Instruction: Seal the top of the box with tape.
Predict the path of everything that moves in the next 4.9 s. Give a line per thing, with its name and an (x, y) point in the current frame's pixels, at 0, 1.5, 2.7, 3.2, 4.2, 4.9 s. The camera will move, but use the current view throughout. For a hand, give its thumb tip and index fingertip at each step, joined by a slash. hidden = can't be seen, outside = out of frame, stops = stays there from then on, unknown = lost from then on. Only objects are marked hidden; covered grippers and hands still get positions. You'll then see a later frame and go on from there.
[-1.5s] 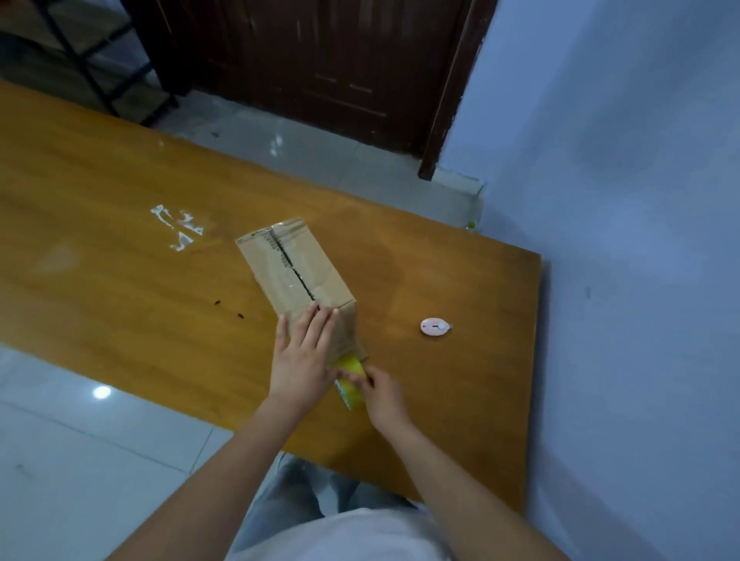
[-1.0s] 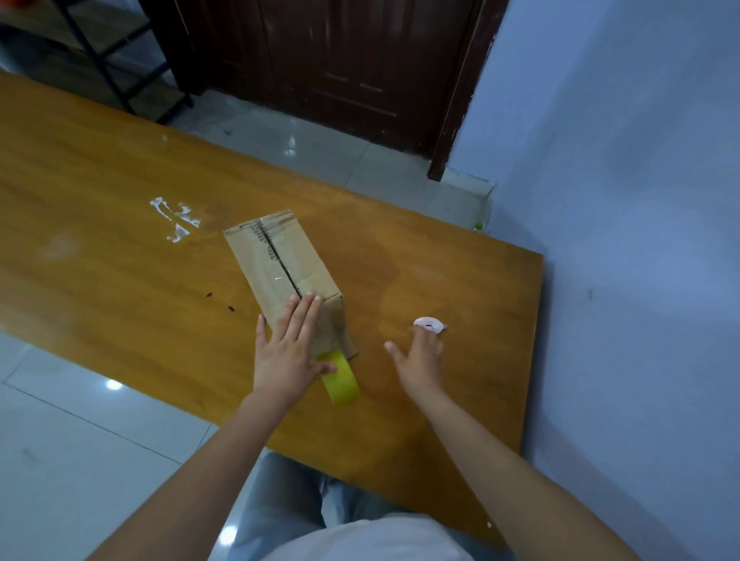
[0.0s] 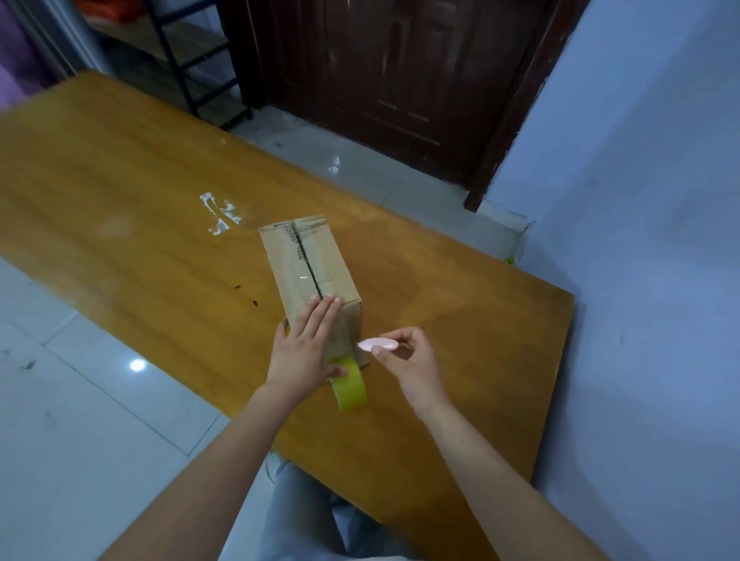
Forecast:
small pink oval cutter: (378, 345) (356, 342) hidden (424, 380) stops
left hand: (349, 370)/(333, 295) (348, 369)/(332, 296) (353, 368)/(334, 295) (351, 355)/(337, 294) (334, 321)/(336, 302) (341, 321)/(335, 302)
right hand: (372, 349)/(386, 340) (345, 347)/(355, 333) (391, 362)/(407, 341) (338, 357)/(336, 356) (336, 363)/(334, 363) (336, 359)/(335, 363)

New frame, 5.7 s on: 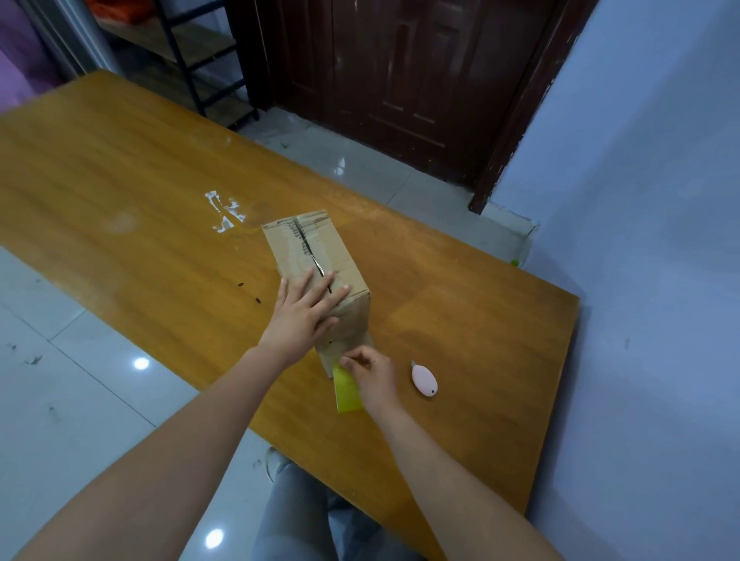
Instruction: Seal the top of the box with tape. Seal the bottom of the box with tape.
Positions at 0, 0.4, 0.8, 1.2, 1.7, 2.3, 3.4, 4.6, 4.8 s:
brown cardboard box: (319, 278) (316, 279) (307, 303) (313, 318) (324, 325) stops
yellow tape roll: (347, 390) (348, 388) (394, 374) (428, 338) (440, 290) (452, 178) (396, 307) (386, 326) (386, 338)
left hand: (335, 317)/(346, 284) (335, 320)/(346, 288) (373, 321)/(357, 283) (387, 280)/(372, 270) (426, 237)/(415, 242) (414, 183)/(429, 195) (398, 240)/(389, 248) (382, 248)/(372, 255) (387, 255)/(375, 262)
right hand: (339, 358)/(339, 362) (342, 357)/(339, 361) (392, 342)/(391, 344) (427, 304)/(427, 308) (433, 245)/(430, 231) (464, 160)/(447, 169) (405, 279)/(397, 297) (396, 313)/(391, 336) (406, 323)/(395, 341)

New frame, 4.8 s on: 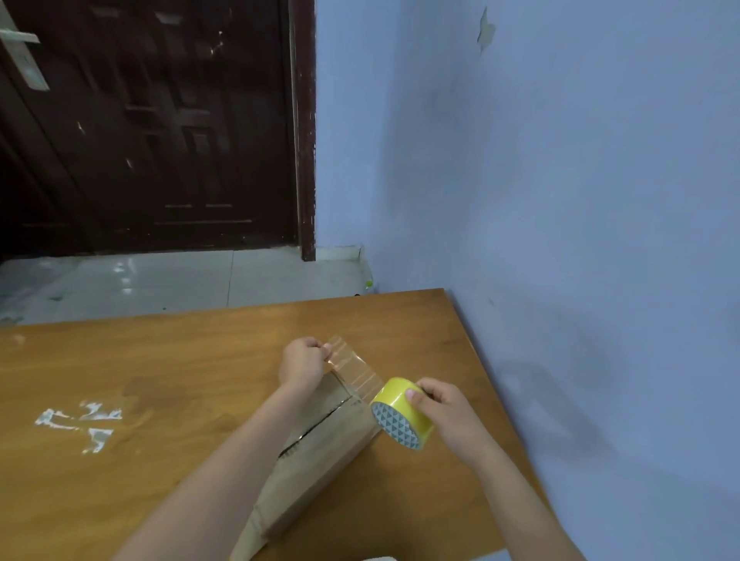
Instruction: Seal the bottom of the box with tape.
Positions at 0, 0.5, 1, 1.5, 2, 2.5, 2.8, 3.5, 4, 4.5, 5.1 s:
yellow tape roll: (401, 413) (407, 425) (407, 401) (416, 423) (404, 434) (407, 439) (404, 443) (401, 443) (400, 444) stops
left hand: (327, 348)/(326, 361) (332, 351)/(332, 364) (332, 333)/(334, 348) (335, 340)/(329, 360) (324, 347)/(322, 368) (324, 352)/(320, 373) (321, 355)/(316, 372) (319, 356)/(317, 373) (318, 359)/(319, 374) (318, 361)/(318, 376) (326, 369)/(318, 384)
right hand: (404, 391)/(411, 410) (402, 393)/(419, 414) (403, 399)/(415, 406) (407, 404)/(428, 421) (393, 411)/(415, 427) (395, 419)/(414, 432) (392, 424)/(407, 431) (390, 425)/(401, 437) (389, 424)/(403, 438) (388, 425)/(401, 437) (386, 421)/(395, 421)

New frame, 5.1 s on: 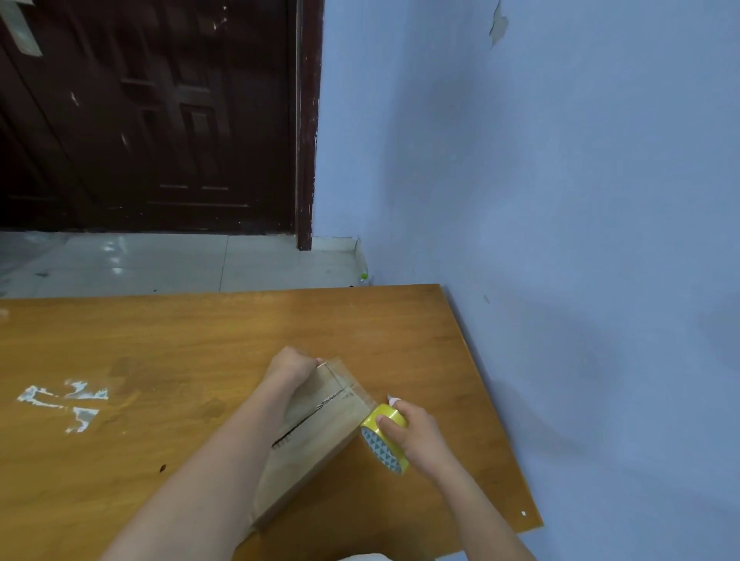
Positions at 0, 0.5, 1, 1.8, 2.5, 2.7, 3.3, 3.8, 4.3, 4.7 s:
brown cardboard box: (305, 437) (305, 437) (282, 421) (248, 404) (252, 402) (254, 401) (254, 405) (254, 404) stops
yellow tape roll: (385, 438) (385, 441) (357, 450) (333, 430) (329, 451) (328, 446) (332, 454) (335, 463) stops
left hand: (320, 359)/(310, 373) (300, 365)/(304, 365) (321, 334)/(309, 333) (313, 389)/(304, 357) (313, 392)/(306, 360) (313, 396)/(315, 361) (309, 404)/(315, 381) (334, 439)/(312, 378) (340, 441)/(315, 368) (341, 450)/(318, 372)
right hand: (378, 413)/(387, 414) (378, 425)/(385, 437) (350, 436)/(349, 440) (325, 423)/(322, 428) (317, 425)/(320, 436) (318, 428)/(318, 440) (331, 461)/(323, 469) (328, 450)/(323, 462) (362, 423)/(363, 439) (387, 417)/(401, 407)

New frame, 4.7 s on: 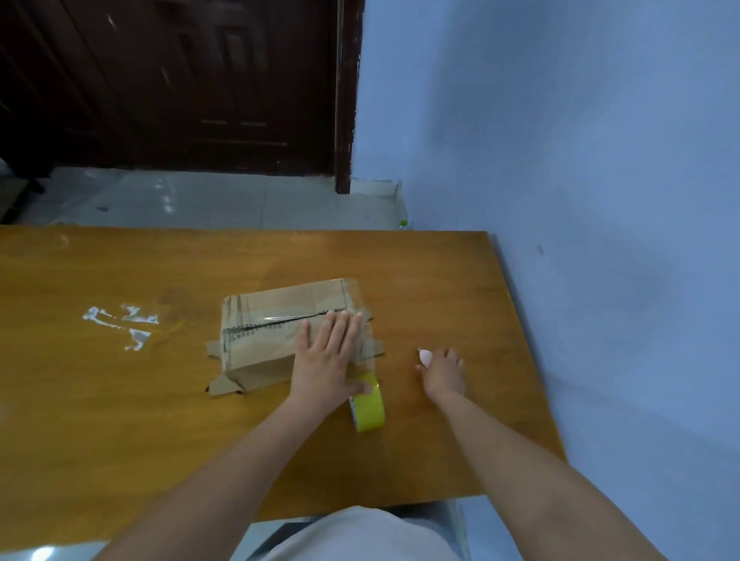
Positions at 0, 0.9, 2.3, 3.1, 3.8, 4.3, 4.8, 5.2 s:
brown cardboard box: (289, 334) (287, 335) (287, 334) (288, 334) (287, 337) (286, 336) (252, 332) (251, 332)
yellow tape roll: (367, 404) (363, 407) (364, 403) (367, 411) (363, 405) (379, 405) (398, 399) (396, 430)
small pink oval cutter: (425, 357) (384, 362) (420, 367) (426, 395) stops
left hand: (373, 390)/(352, 313) (373, 386)/(349, 312) (374, 384)/(349, 310) (374, 381)/(350, 311) (363, 342)/(352, 320) (348, 360)/(347, 324) (304, 367)/(313, 337) (323, 338)/(314, 324)
right hand: (420, 363)/(435, 356) (375, 366)/(379, 349) (413, 367)/(424, 356) (363, 373)/(361, 369) (364, 379)/(360, 377) (389, 382)/(386, 377) (402, 369)/(398, 371) (389, 391)/(391, 395)

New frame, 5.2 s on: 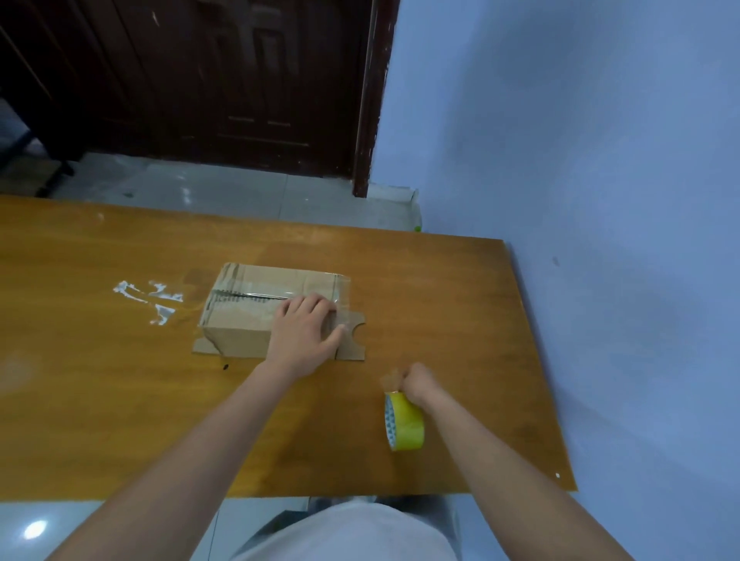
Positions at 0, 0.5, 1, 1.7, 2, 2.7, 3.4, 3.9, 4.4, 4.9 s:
yellow tape roll: (404, 421) (401, 411) (399, 395) (400, 386) (401, 384) (406, 374) stops
left hand: (344, 322)/(334, 310) (337, 314)/(332, 316) (339, 315)/(332, 316) (337, 318)/(331, 316) (337, 318)/(331, 317) (326, 292)/(318, 284) (327, 299)/(324, 270) (328, 297)/(327, 270) (327, 298)/(325, 273) (325, 294)/(324, 275)
right hand: (399, 384)/(400, 388) (400, 373)/(398, 380) (407, 344)/(405, 352) (389, 344)/(399, 351) (389, 343)/(421, 333) (371, 278)/(366, 282) (335, 308)/(337, 287) (331, 301)/(339, 287) (331, 305)/(344, 293) (332, 296)/(338, 304)

